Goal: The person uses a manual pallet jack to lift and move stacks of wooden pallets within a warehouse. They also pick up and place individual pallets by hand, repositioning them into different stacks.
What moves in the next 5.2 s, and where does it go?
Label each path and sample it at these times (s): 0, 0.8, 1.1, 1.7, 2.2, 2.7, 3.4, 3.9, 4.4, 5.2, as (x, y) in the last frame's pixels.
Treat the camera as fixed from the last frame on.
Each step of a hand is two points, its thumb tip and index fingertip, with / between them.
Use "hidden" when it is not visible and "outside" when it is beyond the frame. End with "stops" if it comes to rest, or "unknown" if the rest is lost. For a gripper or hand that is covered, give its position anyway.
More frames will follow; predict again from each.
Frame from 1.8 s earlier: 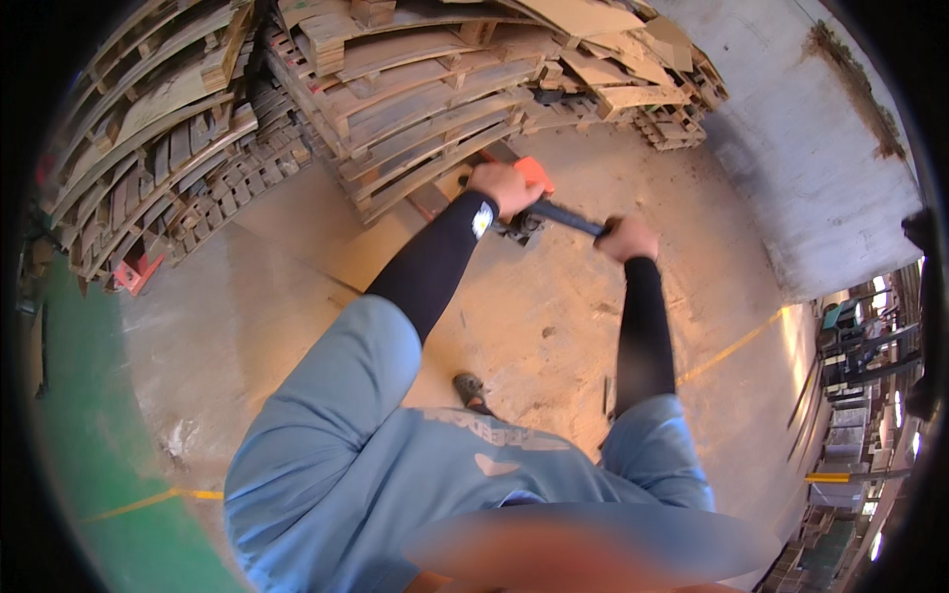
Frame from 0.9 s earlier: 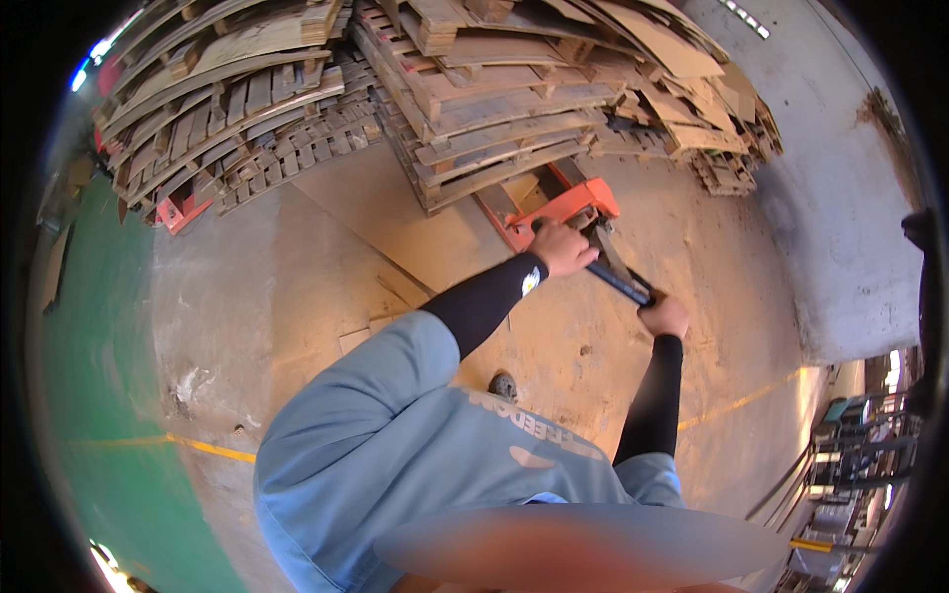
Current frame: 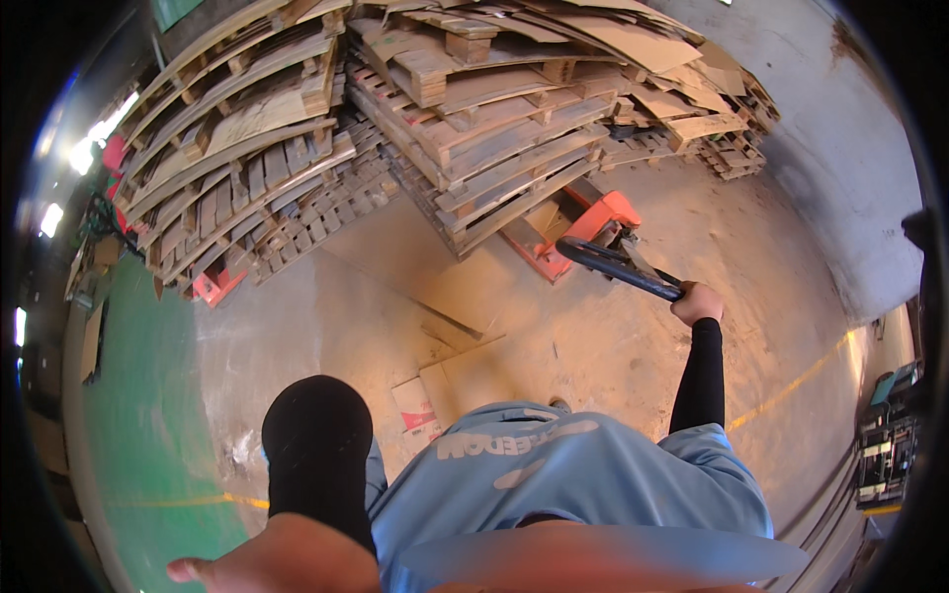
orange pallet jack with black handle: (596, 237) (619, 235) (593, 235) (486, 157) hidden hidden hidden hidden hidden hidden
tall stack of wooden pallets: (245, 148) (245, 148) (245, 148) (245, 148) (245, 148) (186, 105) (206, 93) stops
right hand: (682, 303)/(680, 293) (689, 309)/(689, 301) (676, 310)/(685, 303) (528, 123)/(507, 91) (341, 29)/(353, 32) (345, 38)/(341, 42) (360, 34)/(367, 31) (352, 36)/(352, 35) (356, 36)/(358, 34) (356, 43)/(359, 37)

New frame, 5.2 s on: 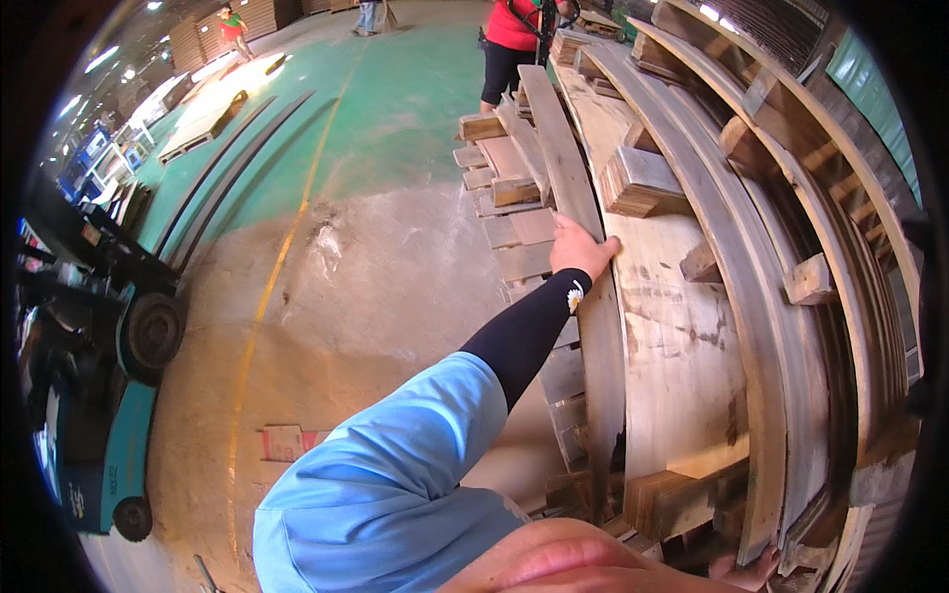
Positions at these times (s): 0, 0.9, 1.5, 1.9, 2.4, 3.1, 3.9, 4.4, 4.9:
tall stack of wooden pallets: (675, 267) (676, 273) (677, 270) (678, 272) (678, 270) (675, 272) (686, 310) (686, 314) (680, 278)
right hand: (746, 575)/(772, 554) (772, 554)/(784, 541) (770, 551)/(782, 537) (772, 550)/(781, 540) (775, 551)/(784, 538) (765, 548)/(788, 542) (764, 549)/(781, 536) (768, 548)/(779, 553) (773, 542)/(804, 551)

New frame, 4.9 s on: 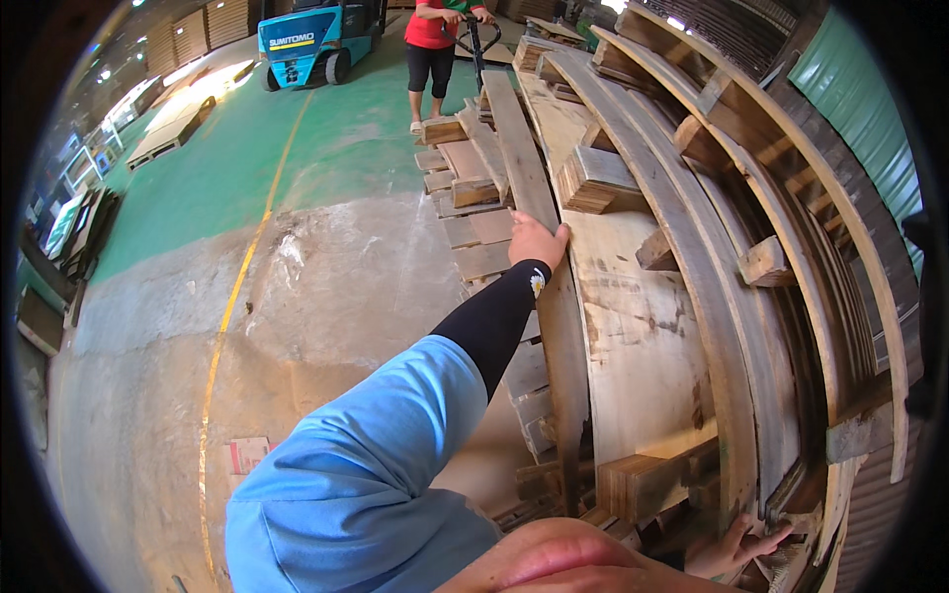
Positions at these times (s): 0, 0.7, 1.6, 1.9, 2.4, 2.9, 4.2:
tall stack of wooden pallets: (638, 267) (633, 268) (635, 273) (648, 283) (637, 291) (633, 284) (644, 321)
left hand: (563, 227)/(511, 214) (547, 222)/(514, 217) (545, 217)/(506, 208) (544, 200)/(504, 184) (537, 198)/(497, 181) (539, 198)/(500, 181) (528, 183)/(494, 171)
right hand: (758, 514)/(792, 521) (737, 508)/(790, 516) (729, 510)/(784, 516) (713, 515)/(751, 516) (696, 505)/(733, 508) (694, 502)/(726, 502) (741, 485)/(767, 490)

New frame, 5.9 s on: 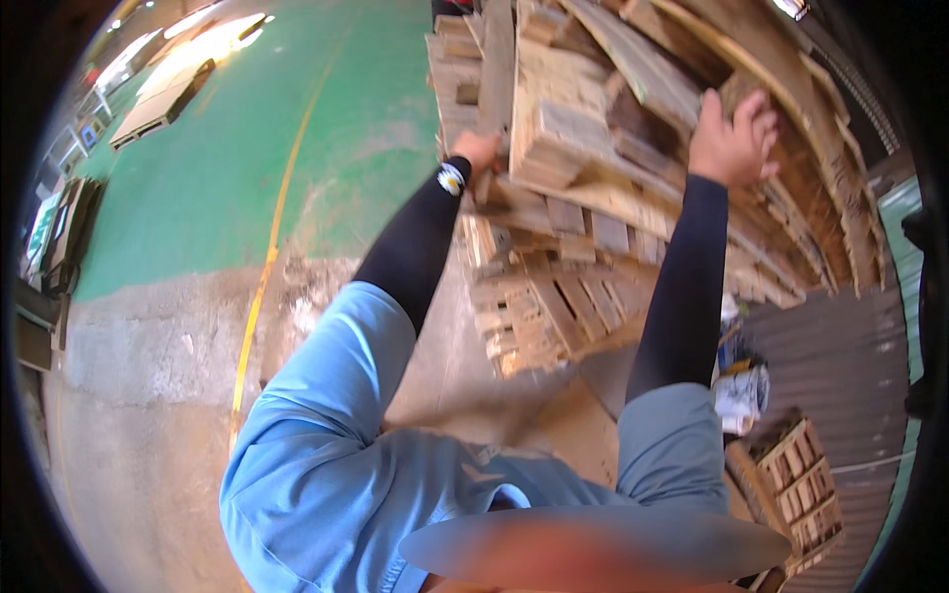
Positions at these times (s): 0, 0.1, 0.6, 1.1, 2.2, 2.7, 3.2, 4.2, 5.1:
tall stack of wooden pallets: (608, 170) (612, 164) (624, 146) (640, 175) (663, 134) (702, 142) (695, 144) (711, 170) (695, 152)
left hand: (502, 135)/(494, 156) (503, 137)/(496, 155) (492, 140)/(483, 159) (499, 135)/(484, 153) (505, 157)/(488, 177) (542, 153)/(525, 172) (528, 140)/(516, 157) (505, 141)/(495, 163) (531, 145)/(511, 164)
right hand: (704, 90)/(748, 89) (706, 97)/(746, 94) (698, 93)/(732, 85) (731, 102)/(767, 101) (768, 149)/(801, 146) (776, 156)/(810, 156) (776, 158)/(804, 154) (797, 162)/(820, 151) (773, 141)/(795, 134)

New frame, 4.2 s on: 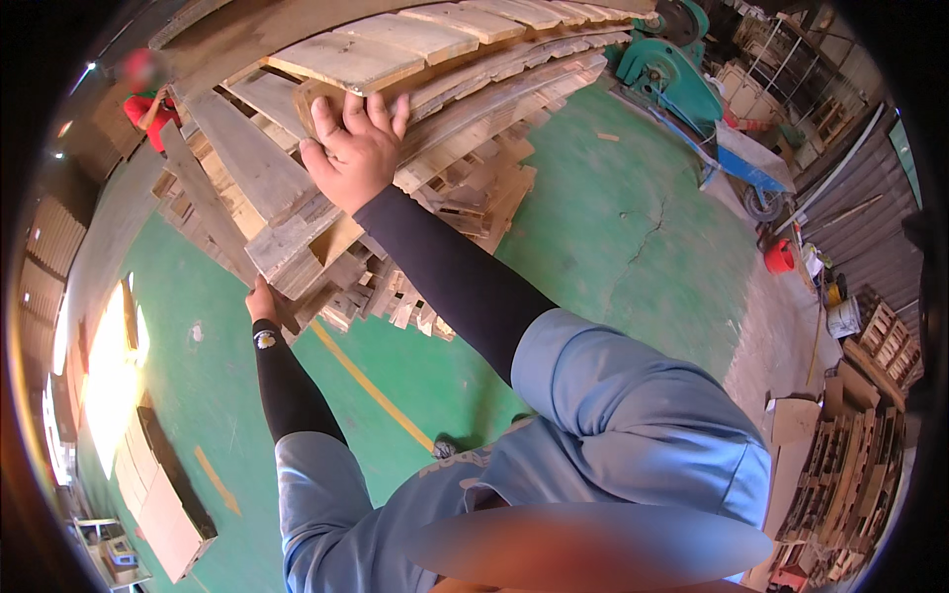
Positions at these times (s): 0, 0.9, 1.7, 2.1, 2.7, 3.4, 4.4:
tall stack of wooden pallets: (356, 163) (318, 176) (264, 198) (227, 214) (202, 208) (178, 237) (162, 266)
left hand: (257, 273)/(269, 284) (269, 262)/(279, 274) (279, 279)/(284, 289) (278, 272)/(283, 288) (154, 249)/(142, 245) (177, 254)/(166, 247) (175, 246)/(169, 236)
right hand: (310, 144)/(310, 106) (314, 129)/(325, 91) (321, 118)/(334, 76) (350, 85)/(370, 53) (413, 48)/(431, 32) (182, 254)/(177, 250) (296, 534)/(309, 532)

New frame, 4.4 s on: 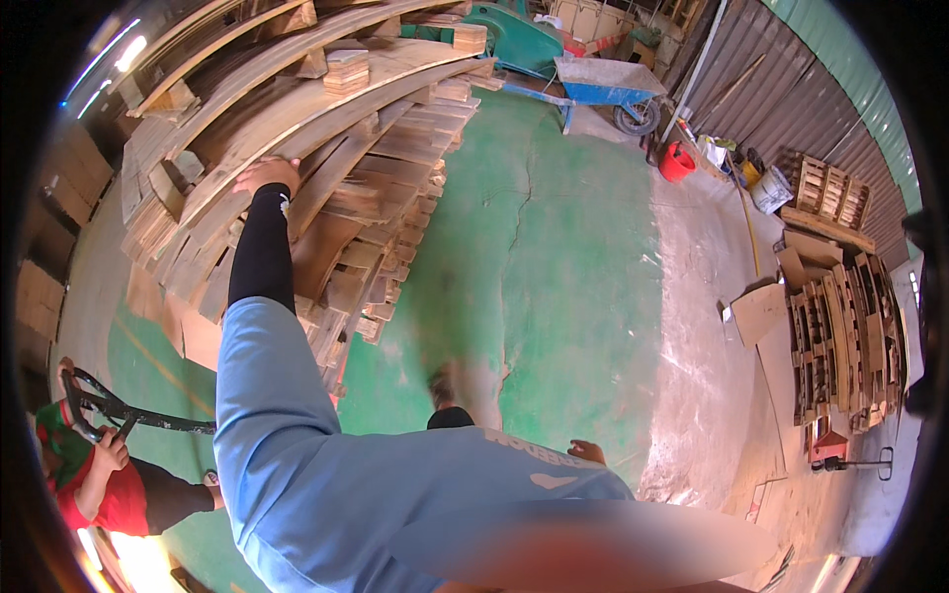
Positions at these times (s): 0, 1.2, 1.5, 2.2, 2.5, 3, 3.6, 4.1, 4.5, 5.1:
tall stack of wooden pallets: (304, 170) (256, 206) (278, 205) (400, 196) (400, 196) (400, 196) hidden hidden hidden hidden
left hand: (294, 159)/(261, 158) (283, 146)/(259, 144) (276, 141)/(258, 142) (539, 280)/(537, 273) (759, 567)/(756, 573) (824, 566)/(822, 578) unknown
right hand: (569, 449)/(571, 440) (556, 556)/(560, 553) (558, 564)/(560, 559) (555, 581)/(560, 575) (621, 582)/(622, 578) (690, 590)/(687, 589) outside outside outside outside

